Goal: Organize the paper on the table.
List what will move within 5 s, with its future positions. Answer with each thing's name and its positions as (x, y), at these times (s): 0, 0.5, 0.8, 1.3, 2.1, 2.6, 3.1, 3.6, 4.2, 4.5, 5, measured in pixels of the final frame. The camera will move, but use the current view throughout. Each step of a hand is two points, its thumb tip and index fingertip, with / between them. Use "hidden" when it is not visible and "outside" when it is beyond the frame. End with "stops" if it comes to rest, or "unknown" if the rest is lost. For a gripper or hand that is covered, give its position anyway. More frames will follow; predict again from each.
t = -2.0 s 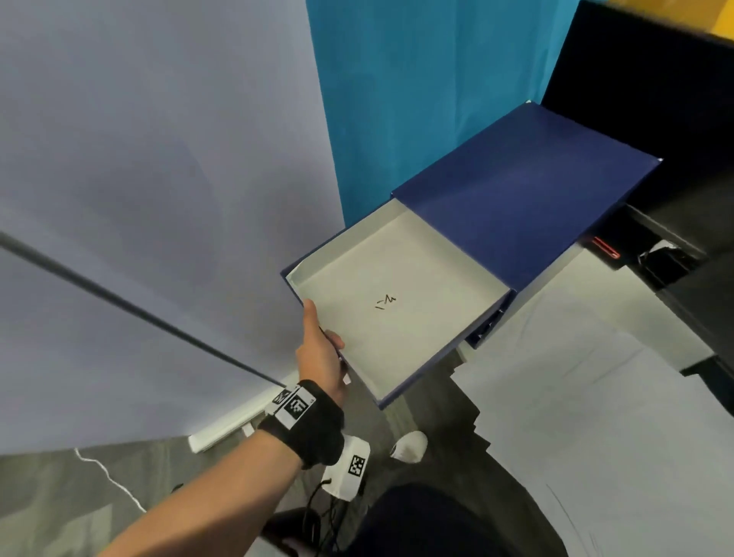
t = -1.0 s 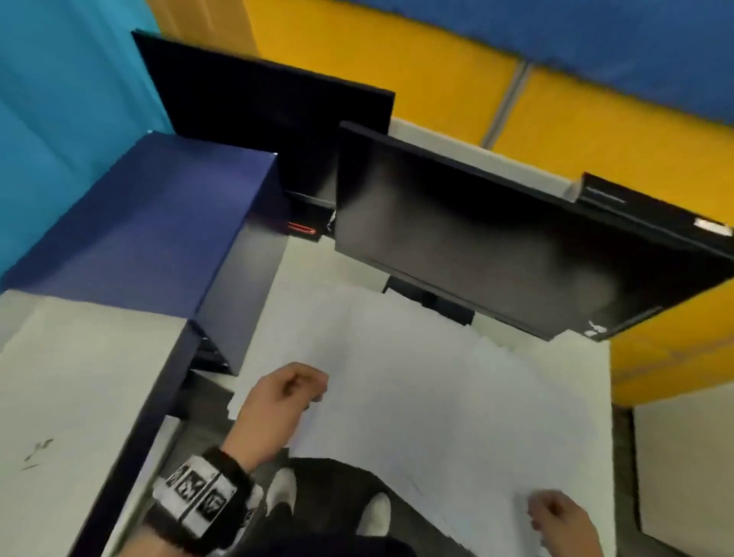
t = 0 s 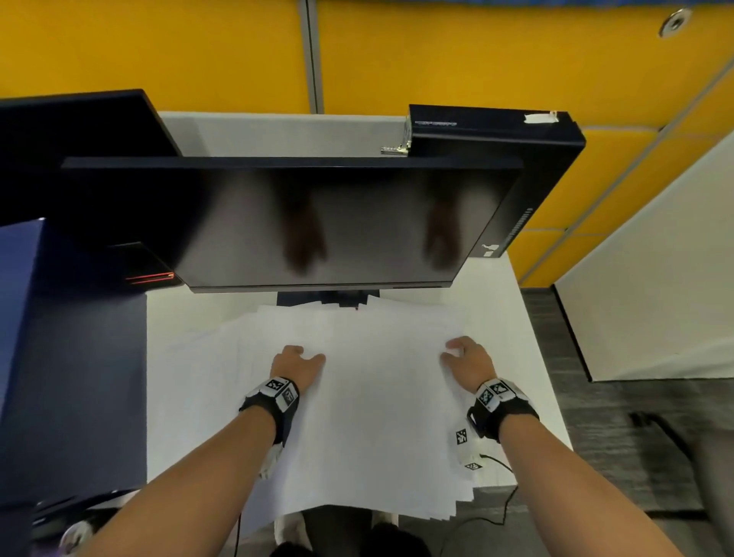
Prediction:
stack of white paper sheets: (344, 402) (338, 406) (336, 405) (342, 398) (321, 415) (334, 413) (301, 402) (328, 414) (318, 414) stops
left hand: (323, 355)/(301, 350) (331, 368)/(327, 379) (327, 408)/(317, 426) (335, 355)/(331, 359) (242, 386)/(193, 387) (276, 384)/(267, 385) (221, 368)/(222, 363) (302, 393)/(294, 386) (270, 384)/(250, 378) (217, 395)/(160, 420) (261, 393)/(228, 391)
right hand: (446, 356)/(450, 349) (441, 383)/(442, 383) (446, 410)/(447, 418) (427, 334)/(434, 343) (434, 381)/(453, 374) (424, 387)/(437, 376) (371, 364)/(384, 352) (404, 388)/(418, 379) (429, 375)/(451, 367) (418, 375)/(441, 365) (412, 386)/(431, 377)

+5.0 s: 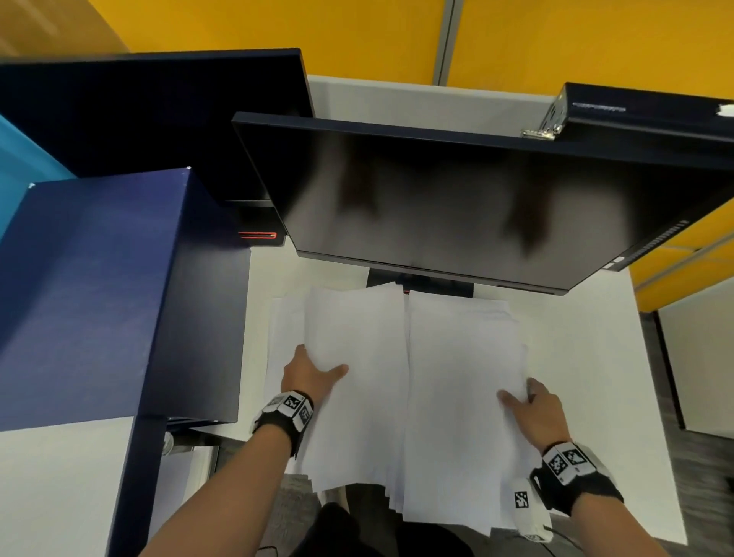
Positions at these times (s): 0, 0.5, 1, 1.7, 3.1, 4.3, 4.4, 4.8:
left hand: (347, 363)/(315, 354) (335, 350)/(316, 346) (375, 348)/(362, 347) (375, 347)/(358, 339) (348, 335)/(348, 348) (337, 387)/(332, 387) (334, 413)/(334, 419) (333, 440)/(332, 445)
right hand: (498, 391)/(518, 386) (502, 398)/(527, 392) (480, 393)/(498, 383) (505, 352)/(528, 356) (455, 366)/(469, 357) (473, 409)/(484, 402) (473, 431)/(476, 418) (477, 452)/(476, 459)

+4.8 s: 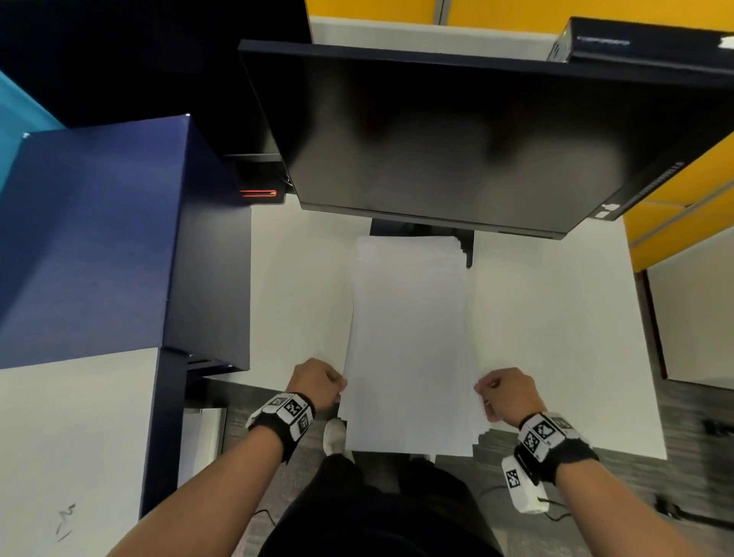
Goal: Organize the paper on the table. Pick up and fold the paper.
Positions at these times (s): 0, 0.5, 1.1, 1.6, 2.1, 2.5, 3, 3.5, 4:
stack of white paper sheets: (411, 345) (413, 343) (424, 341) (428, 303) (477, 247) (473, 249) (465, 264) (454, 262) (466, 269)
left hand: (343, 382)/(342, 386) (347, 379)/(352, 395) (397, 313)/(366, 304) (387, 300)/(383, 292) (403, 253)/(398, 242) (403, 249)/(396, 247) (414, 264)/(405, 247) (414, 254)/(395, 240) (401, 199)/(401, 220)
right hand: (479, 387)/(477, 393) (483, 406)/(477, 419) (435, 315)/(468, 316) (459, 310)/(466, 291) (504, 267)/(527, 244) (509, 264)/(529, 245) (498, 270)/(517, 241) (488, 266)/(504, 252) (552, 211)/(541, 222)

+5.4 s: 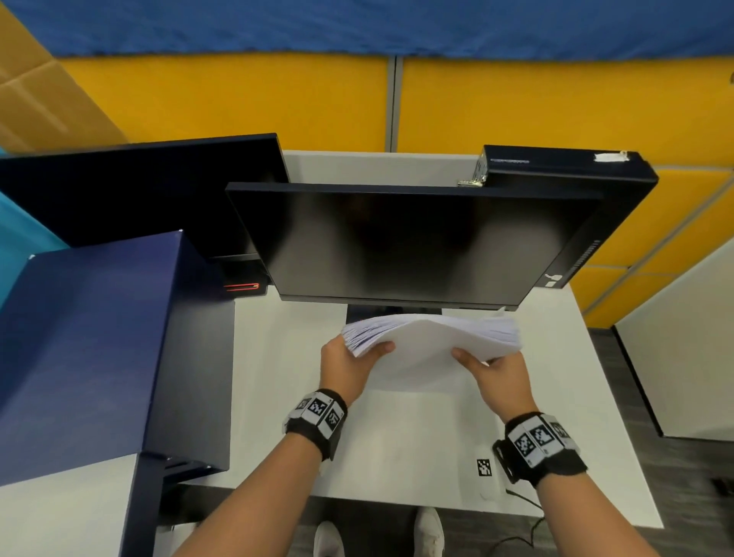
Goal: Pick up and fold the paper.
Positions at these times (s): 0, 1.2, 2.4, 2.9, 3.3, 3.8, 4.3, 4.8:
stack of white paper sheets: (427, 348) (401, 326) (419, 348) (418, 357) (418, 346) (420, 339) (417, 332) (418, 333)
left hand: (390, 341)/(375, 326) (379, 310)/(353, 320) (354, 351)/(349, 347) (356, 356)/(346, 347) (367, 341)/(340, 323) (342, 306)/(338, 312) (348, 306)/(333, 306) (352, 313)/(340, 311)
right hand: (455, 349)/(467, 335) (427, 307)/(440, 304) (478, 357)/(486, 358) (478, 366)/(496, 389) (468, 351)/(481, 347) (502, 312)/(499, 314) (479, 321)/(494, 312) (492, 313)/(492, 313)

